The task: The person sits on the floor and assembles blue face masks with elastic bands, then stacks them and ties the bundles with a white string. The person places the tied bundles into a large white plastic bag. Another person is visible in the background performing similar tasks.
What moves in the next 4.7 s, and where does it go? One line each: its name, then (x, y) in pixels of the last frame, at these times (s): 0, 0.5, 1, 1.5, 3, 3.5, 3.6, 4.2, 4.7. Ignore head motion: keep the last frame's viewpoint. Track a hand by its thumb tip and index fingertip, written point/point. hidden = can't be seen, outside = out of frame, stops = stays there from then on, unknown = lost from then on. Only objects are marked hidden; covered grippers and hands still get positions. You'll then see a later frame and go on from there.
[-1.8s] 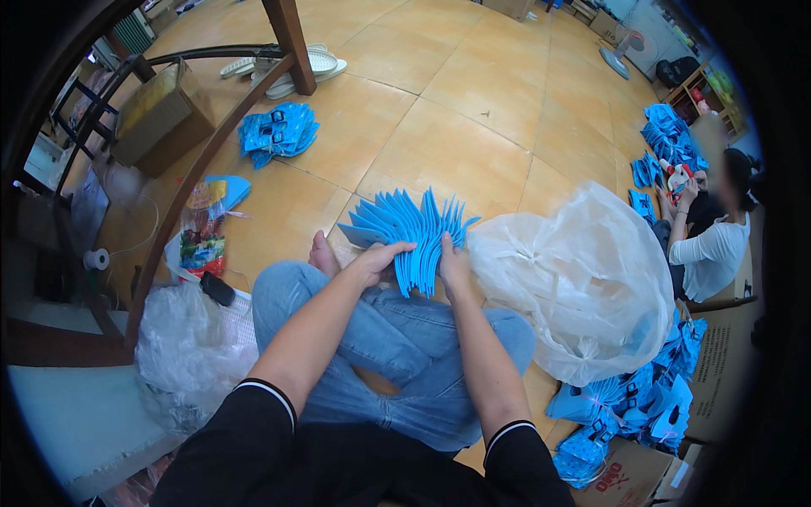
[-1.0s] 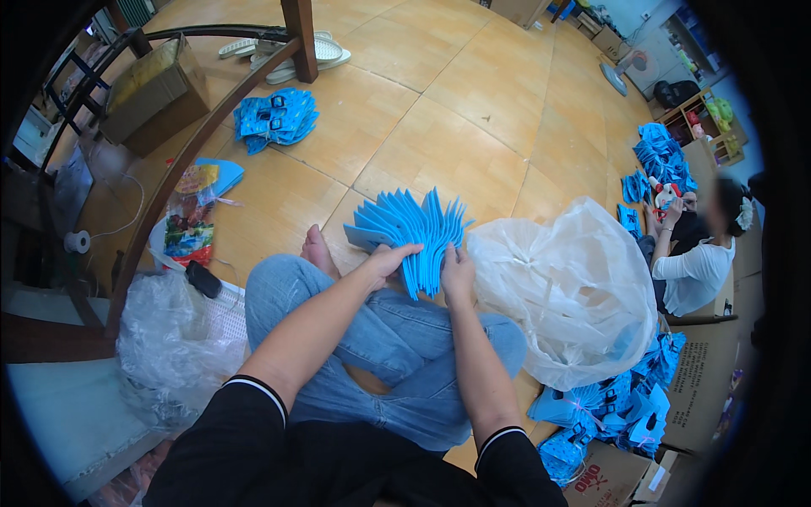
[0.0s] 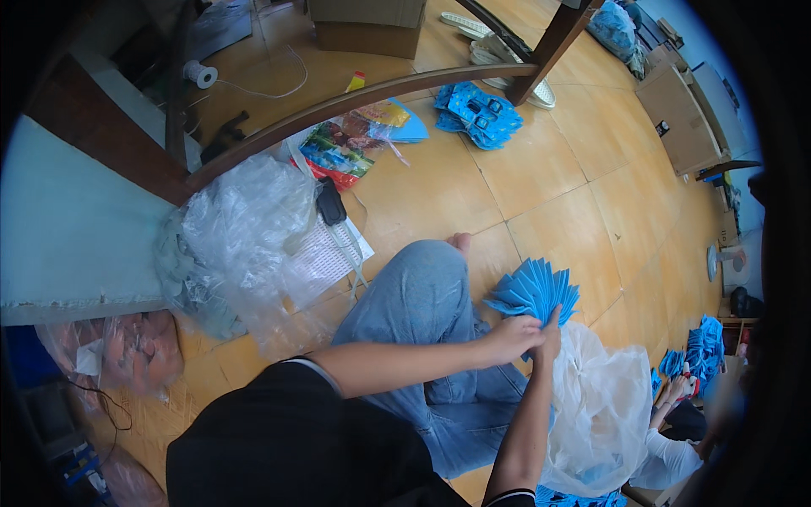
white string: (352, 253) (352, 257) (368, 189) (441, 304) (415, 277) (436, 356) (463, 356) (367, 311) hidden
left hand: (538, 332)/(541, 330) (352, 240)/(348, 234) (360, 178)/(369, 175) (404, 309)/(404, 303) (400, 240)/(396, 234) (426, 321)/(427, 309) (460, 352)/(462, 341) (454, 357)/(455, 349) (500, 303)/(503, 305)
right hand: (529, 324)/(562, 305) (523, 325)/(560, 308) (520, 325)/(560, 306) (519, 324)/(557, 304) (516, 320)/(555, 303) (516, 322)/(554, 303) (515, 320)/(554, 302) (513, 321)/(551, 302) (507, 319)/(553, 306)

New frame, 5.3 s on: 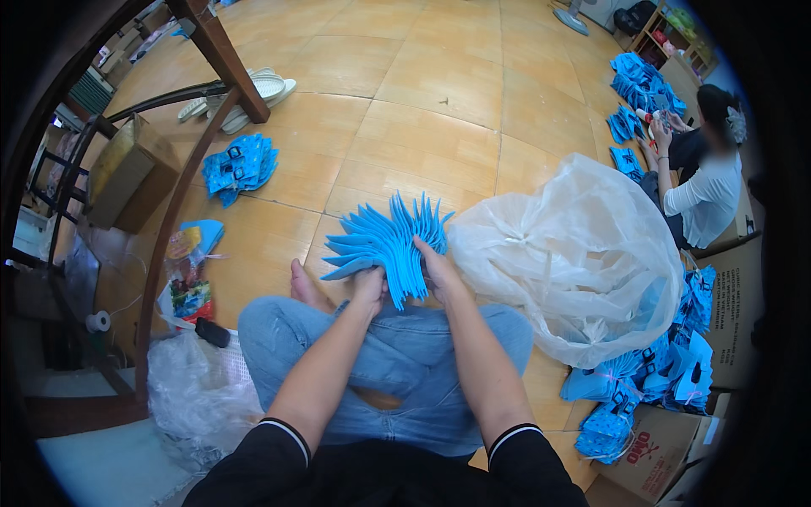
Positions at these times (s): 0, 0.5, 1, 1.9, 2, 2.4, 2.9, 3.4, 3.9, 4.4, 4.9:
white string: hidden hidden (365, 315) (356, 334) (361, 338) (407, 249) (329, 321) (356, 253) (385, 221) (411, 244) (405, 237)
left hand: (387, 263)/(389, 263) (389, 262)/(392, 260) (380, 257)/(391, 262) (397, 255)/(372, 257) (397, 255)/(369, 256) (396, 252)/(374, 256) (370, 268)/(368, 271) (354, 233)/(358, 250) (384, 230)/(379, 221) (408, 265)/(403, 248) (409, 264)/(405, 250)
right hand: (414, 240)/(405, 254) (411, 237)/(394, 252) (426, 235)/(398, 254) (409, 248)/(407, 248) (412, 247)/(413, 248) (411, 241)/(411, 239) (423, 242)/(422, 239) (435, 239)/(436, 233) (419, 241)/(415, 234) (420, 239)/(416, 231) (415, 248)/(412, 239)

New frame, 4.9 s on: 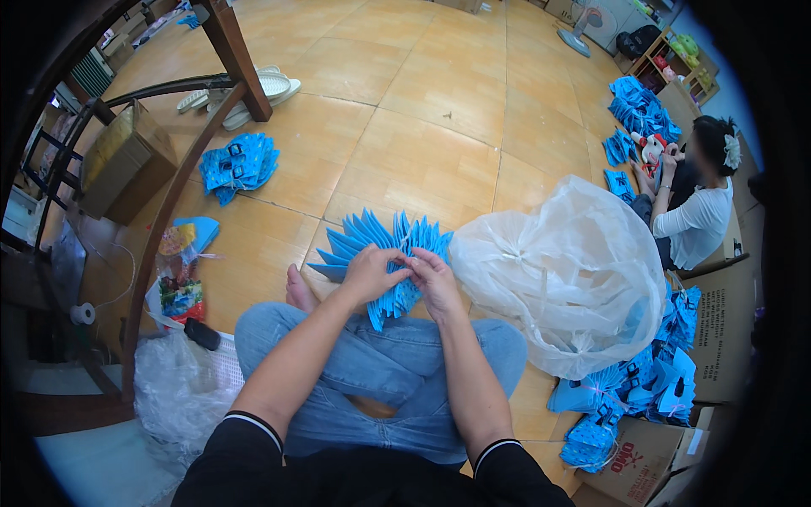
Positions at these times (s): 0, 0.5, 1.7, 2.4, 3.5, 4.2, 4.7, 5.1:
bundle of blue masks: (387, 255) (386, 258) (386, 260) (358, 287) (358, 277) stops
white string: (405, 248) (410, 254) (416, 259) (388, 269) (394, 269) (405, 277) stops
left hand: (409, 275)/(404, 262) (407, 274)/(400, 266) (414, 274)/(408, 272) (405, 296)/(399, 295) (398, 282)/(392, 284) (404, 290)/(398, 289) (404, 286)/(400, 283) (400, 276)/(398, 276)
right hand: (415, 260)/(412, 251) (415, 256)/(416, 248) (446, 254)/(442, 256) (380, 250)/(374, 252) (404, 240)/(400, 243) (398, 252)/(396, 252) (400, 248)/(393, 268) (413, 249)/(404, 257)

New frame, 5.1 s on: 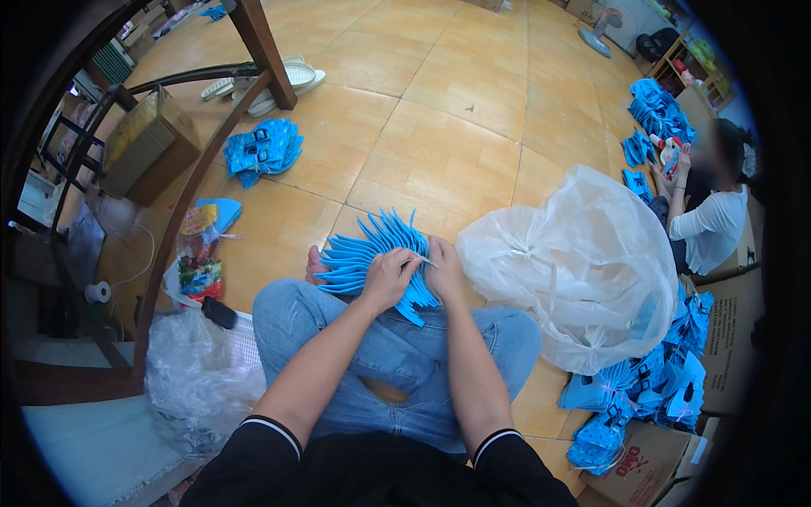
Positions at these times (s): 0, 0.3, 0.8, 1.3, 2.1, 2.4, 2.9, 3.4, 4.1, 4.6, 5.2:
white string: (423, 259) (423, 261) (422, 254) (421, 261) (422, 256) (425, 258) (420, 269) (420, 277) (415, 268) stops
right hand: (432, 236)/(424, 243) (425, 263)/(423, 263) (440, 248)/(428, 251) (422, 257)/(417, 263) (440, 252)/(432, 251) (442, 252)/(431, 253) (436, 252)/(423, 254) (411, 248)/(411, 233) (417, 254)/(406, 255) (422, 241)/(415, 247) (417, 240)/(414, 250)

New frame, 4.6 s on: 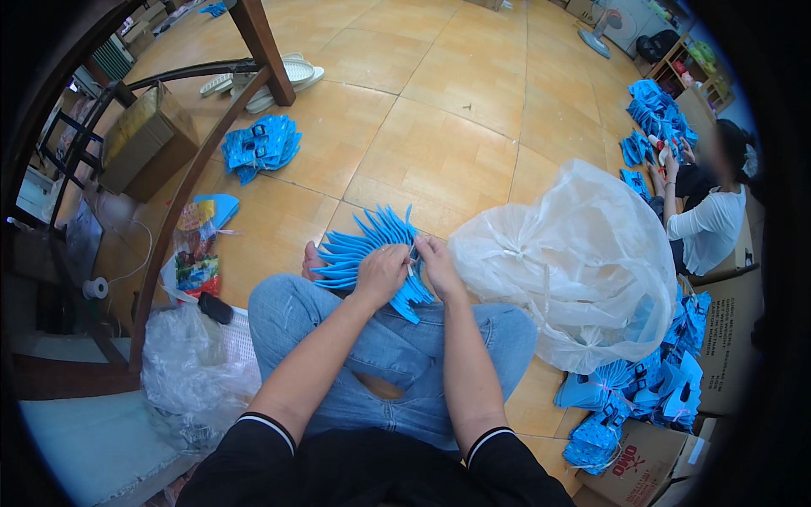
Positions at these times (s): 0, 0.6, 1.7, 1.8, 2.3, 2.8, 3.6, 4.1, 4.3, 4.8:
white string: (413, 262) (410, 260) (407, 261) (408, 263) (403, 270) (400, 272) (416, 263) (417, 265) (412, 265) (407, 262)
left hand: (407, 262)/(406, 259) (410, 264)/(402, 262) (396, 257)/(397, 266) (394, 258)/(397, 267) (374, 264)/(382, 272) (389, 244)/(389, 247) (410, 267)/(407, 266) (410, 270)/(407, 269) (408, 261)/(406, 262) (406, 258)/(400, 256)
right hand: (418, 238)/(411, 244) (414, 236)/(410, 247) (424, 241)/(418, 246) (425, 242)/(419, 248) (428, 246)/(424, 251) (414, 251)/(409, 261) (426, 248)/(419, 251) (432, 240)/(426, 238) (417, 254)/(419, 245) (413, 264)/(411, 264)

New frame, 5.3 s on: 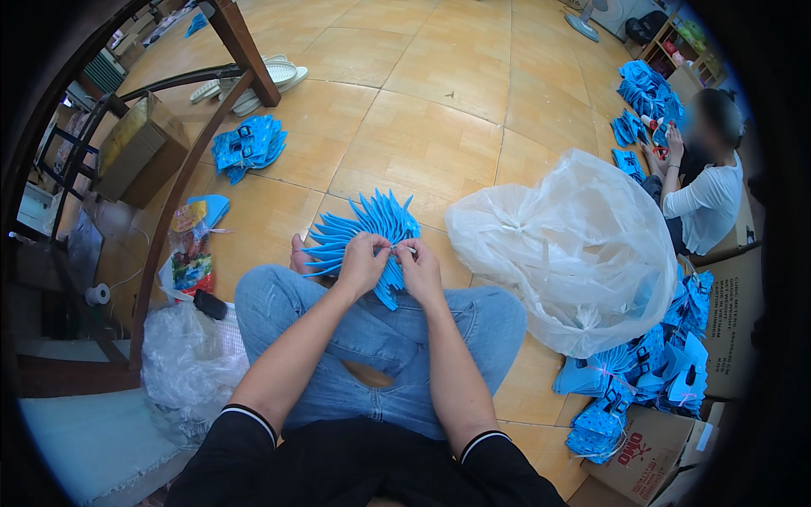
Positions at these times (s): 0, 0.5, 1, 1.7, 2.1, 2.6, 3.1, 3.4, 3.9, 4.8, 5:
bundle of blue masks: (369, 243) (369, 242) (369, 243) (370, 243) (370, 241) (369, 236) (529, 219) (581, 319) (635, 281) (528, 208) (528, 208)
white string: (392, 248) (395, 249) (394, 249) (390, 255) (390, 257) (369, 252) (542, 252) (584, 350) (634, 316) (509, 228) hidden
large white plastic bag: (570, 251) (570, 251) (570, 251) (570, 251) (570, 251) (570, 251) (570, 251) (567, 241) (538, 206) (518, 205) (463, 169)
left hand: (387, 248)/(384, 244) (395, 253)/(395, 248) (395, 243)/(390, 243) (381, 239)/(385, 244) (378, 241)/(382, 245) (311, 221)/(316, 218) (420, 231)/(421, 220) (463, 259)/(451, 233) (478, 109)/(476, 136) (442, 105)/(454, 120) (369, 48)/(421, 60)
right hand: (399, 246)/(398, 248) (398, 242)/(398, 242) (398, 253)/(401, 253) (401, 254)/(404, 259) (398, 257)/(403, 261) (364, 289)/(389, 251) (522, 290)/(553, 266) (560, 381)/(589, 362) (611, 338)/(633, 326) (556, 193)/(548, 205) (635, 158)/(612, 144)

